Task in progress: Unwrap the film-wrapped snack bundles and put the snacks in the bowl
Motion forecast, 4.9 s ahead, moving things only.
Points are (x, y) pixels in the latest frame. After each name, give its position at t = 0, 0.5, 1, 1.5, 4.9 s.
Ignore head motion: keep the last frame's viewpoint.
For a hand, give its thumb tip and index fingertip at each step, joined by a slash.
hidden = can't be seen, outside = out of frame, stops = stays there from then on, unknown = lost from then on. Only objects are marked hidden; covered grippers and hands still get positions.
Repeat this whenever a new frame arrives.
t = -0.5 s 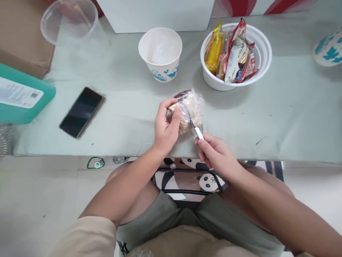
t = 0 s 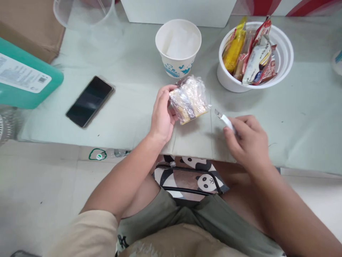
white utility knife: (228, 124) (254, 124) stops
yellow and brown snack bundle: (189, 101) (213, 123) (203, 107) (206, 120) (215, 118)
clear plastic film: (190, 98) (214, 124) (208, 124) (201, 147) (228, 102)
left hand: (167, 88)/(176, 90) (208, 117)/(211, 114) (196, 102)/(195, 97) (205, 109)/(203, 95) (215, 132)/(211, 91)
right hand: (224, 130)/(220, 123) (223, 127)/(226, 119) (223, 144)/(225, 148) (224, 137)/(226, 130) (233, 159)/(225, 174)

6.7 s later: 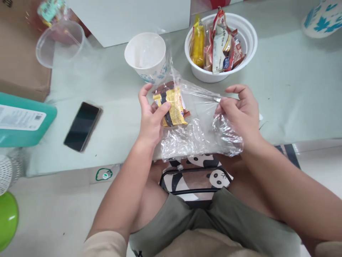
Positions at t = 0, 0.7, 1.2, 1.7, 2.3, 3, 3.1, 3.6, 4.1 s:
yellow and brown snack bundle: (169, 105) (178, 111) (191, 116) (193, 118) (193, 117) (203, 111) (206, 112) (258, 78) (242, 19)
clear plastic film: (197, 121) (188, 113) (196, 114) (201, 115) (190, 135) (174, 106) (172, 105) (180, 117) (179, 121)
left hand: (170, 104)/(156, 84) (181, 107)/(161, 93) (181, 100)/(177, 117) (193, 115)/(181, 115) (182, 105)/(183, 114) (144, 88)/(150, 106) (139, 87)/(146, 106) (147, 93)/(148, 108) (148, 94)/(149, 108)
right hand: (218, 98)/(223, 95) (202, 128)/(194, 129) (194, 123)/(202, 108) (188, 119)/(192, 106) (194, 113)/(192, 102) (200, 111)/(202, 98) (204, 109)/(201, 101) (245, 85)/(263, 63) (228, 40)/(241, 14)

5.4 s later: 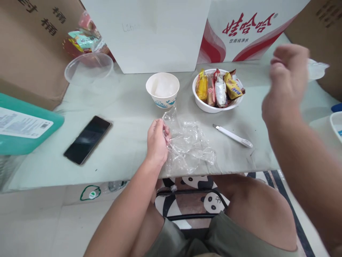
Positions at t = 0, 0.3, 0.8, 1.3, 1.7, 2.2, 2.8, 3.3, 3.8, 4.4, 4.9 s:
clear plastic film: (187, 143) (180, 144) (172, 146) (179, 148) (190, 135) (207, 134) (192, 144) (186, 165) (196, 151) (191, 131) (193, 138)
left hand: (162, 118)/(163, 128) (162, 111)/(160, 126) (144, 105)/(146, 121) (159, 107)/(157, 123) (142, 107)/(145, 119) (165, 138)/(158, 114) (152, 122)/(147, 116) (153, 160)/(152, 142) (139, 112)/(148, 109) (166, 126)/(157, 115) (164, 125)/(155, 115)
right hand: (257, 80)/(256, 63) (190, 162)/(188, 151) (184, 179)/(182, 180) (200, 142)/(199, 140) (233, 119)/(233, 125) (252, 119)/(253, 120) (243, 129)/(254, 118) (199, 145)/(193, 124) (211, 132)/(212, 117) (220, 125)/(225, 116) (224, 123)/(229, 111)

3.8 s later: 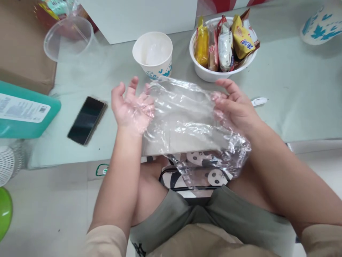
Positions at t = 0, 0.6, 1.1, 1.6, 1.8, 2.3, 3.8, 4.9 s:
clear plastic film: (192, 125) (187, 103) (189, 111) (183, 115) (182, 114) (189, 108) (189, 123) (192, 117)
left hand: (122, 82)/(135, 79) (158, 99)/(147, 87) (154, 97)/(144, 86) (141, 85)/(130, 87) (139, 86)/(126, 85) (152, 101)/(145, 90) (179, 139)/(181, 122) (183, 141)/(190, 114)
right hand: (210, 102)/(212, 84) (222, 93)/(229, 82) (226, 89)/(233, 75) (225, 92)/(228, 83) (221, 95)/(225, 84) (228, 96)/(233, 84) (201, 135)/(197, 127) (203, 127)/(201, 129)

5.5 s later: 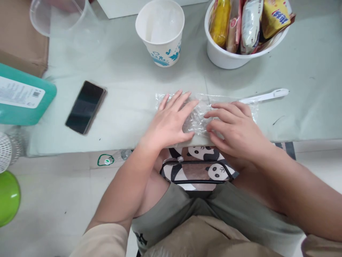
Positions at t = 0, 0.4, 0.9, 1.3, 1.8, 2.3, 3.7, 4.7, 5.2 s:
clear plastic film: (202, 115) (197, 118) (196, 132) (195, 84) (212, 94) (209, 93) (211, 108) (214, 106) (208, 108)
left hand: (190, 132)/(198, 106) (183, 112)/(185, 100) (189, 120)/(188, 120) (167, 76)/(173, 82) (188, 97)/(184, 96) (193, 98)/(192, 95) (199, 100)/(192, 95) (196, 97)/(190, 94) (197, 105)/(190, 96)
right hand: (211, 129)/(210, 132) (207, 138)/(208, 143) (199, 148)/(205, 150) (229, 107)/(236, 81) (212, 103)/(204, 101) (218, 105)/(212, 87) (223, 97)/(231, 84) (219, 103)/(225, 98) (216, 105)/(229, 105)

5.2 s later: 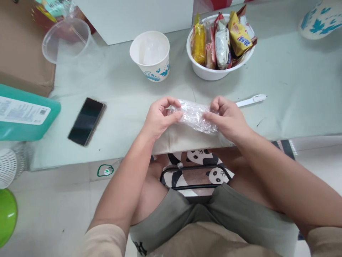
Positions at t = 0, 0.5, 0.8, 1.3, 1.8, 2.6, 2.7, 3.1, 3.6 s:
clear plastic film: (194, 116) (185, 122) (195, 118) (191, 123) (193, 115) (194, 116) (193, 116) (174, 116) (154, 47)
left hand: (185, 114)/(179, 107) (187, 107)/(174, 85) (198, 117)/(192, 103) (187, 104)/(188, 104) (193, 119)/(186, 99) (199, 114)/(191, 115) (198, 115)/(188, 116) (171, 103)/(168, 116) (155, 95)/(164, 108)
right hand: (201, 114)/(213, 113) (195, 124)/(197, 123) (193, 124)/(196, 124) (206, 119)/(197, 122) (195, 121)/(197, 115) (193, 111)/(198, 117) (194, 107)/(198, 116) (178, 113)/(182, 108) (145, 34)/(152, 34)

